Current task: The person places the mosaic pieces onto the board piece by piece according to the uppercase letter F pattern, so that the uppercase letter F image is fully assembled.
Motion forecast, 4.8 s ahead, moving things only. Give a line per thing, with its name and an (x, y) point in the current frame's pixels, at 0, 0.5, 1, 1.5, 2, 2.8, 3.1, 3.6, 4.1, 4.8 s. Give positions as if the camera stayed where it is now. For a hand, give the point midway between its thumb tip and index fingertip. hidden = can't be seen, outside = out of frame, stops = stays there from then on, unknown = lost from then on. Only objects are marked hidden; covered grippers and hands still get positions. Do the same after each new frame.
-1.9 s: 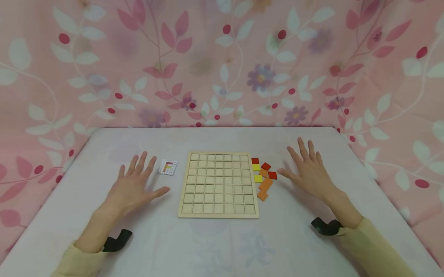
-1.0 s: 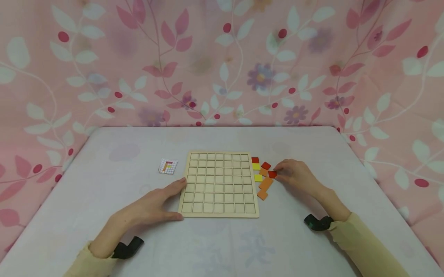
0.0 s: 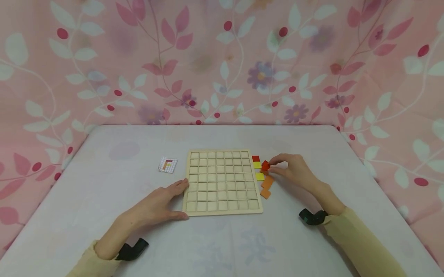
red square tile: (265, 168) (244, 161) (231, 158) stops
right hand: (268, 169) (246, 161) (232, 158) (230, 159) (230, 160) (230, 161) (230, 161) (246, 151) (268, 154) (272, 162)

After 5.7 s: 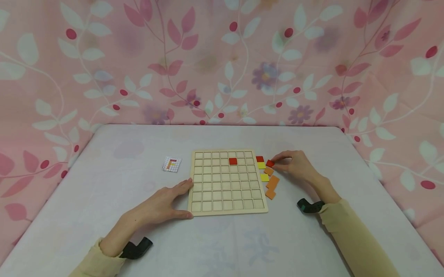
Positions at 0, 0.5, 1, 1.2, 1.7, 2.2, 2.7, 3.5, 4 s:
red square tile: (270, 164) (271, 163) (271, 162) (271, 162) (268, 159) (259, 157) (240, 158) (225, 160) (225, 161)
right hand: (272, 165) (272, 164) (273, 163) (273, 164) (270, 160) (261, 158) (241, 158) (226, 160) (225, 161)

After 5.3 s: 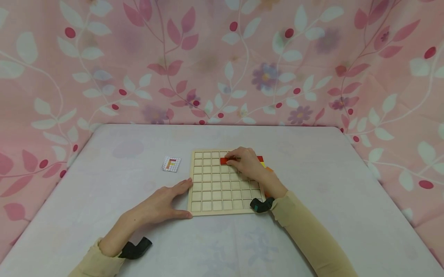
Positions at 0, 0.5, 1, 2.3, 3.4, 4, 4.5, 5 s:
red square tile: (260, 158) (260, 158) (260, 158) (259, 159) (260, 160) (255, 155) (233, 153) (220, 155)
right hand: (224, 160) (224, 160) (244, 148) (261, 160) (262, 160) (257, 156) (234, 154) (221, 155)

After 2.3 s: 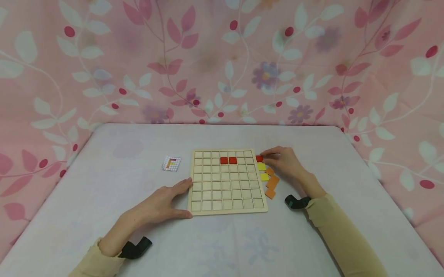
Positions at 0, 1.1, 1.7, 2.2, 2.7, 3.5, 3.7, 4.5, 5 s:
red square tile: (259, 158) (260, 159) (255, 154) (234, 152) (220, 154) (216, 160) stops
right hand: (261, 159) (262, 160) (257, 155) (234, 153) (221, 154) (216, 161) (216, 161) (216, 161) (225, 154)

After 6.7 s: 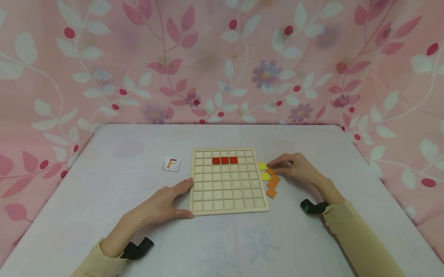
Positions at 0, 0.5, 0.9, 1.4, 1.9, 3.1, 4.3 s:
orange square tile: (271, 171) (271, 169) (270, 168) (270, 168) (270, 167) (224, 159) (216, 167)
right hand: (271, 170) (271, 170) (272, 169) (272, 169) (272, 168) (226, 159) (216, 168)

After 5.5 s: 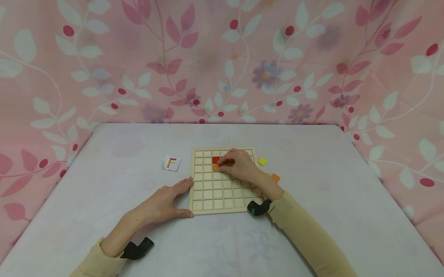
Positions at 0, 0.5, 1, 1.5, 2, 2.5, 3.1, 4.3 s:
orange square tile: (275, 178) (275, 178) (275, 178) (275, 178) (275, 178) (275, 175) (275, 173) (232, 164)
right hand: (217, 167) (248, 160) (275, 166) (278, 171) (276, 177) (277, 174) (277, 174) (233, 166)

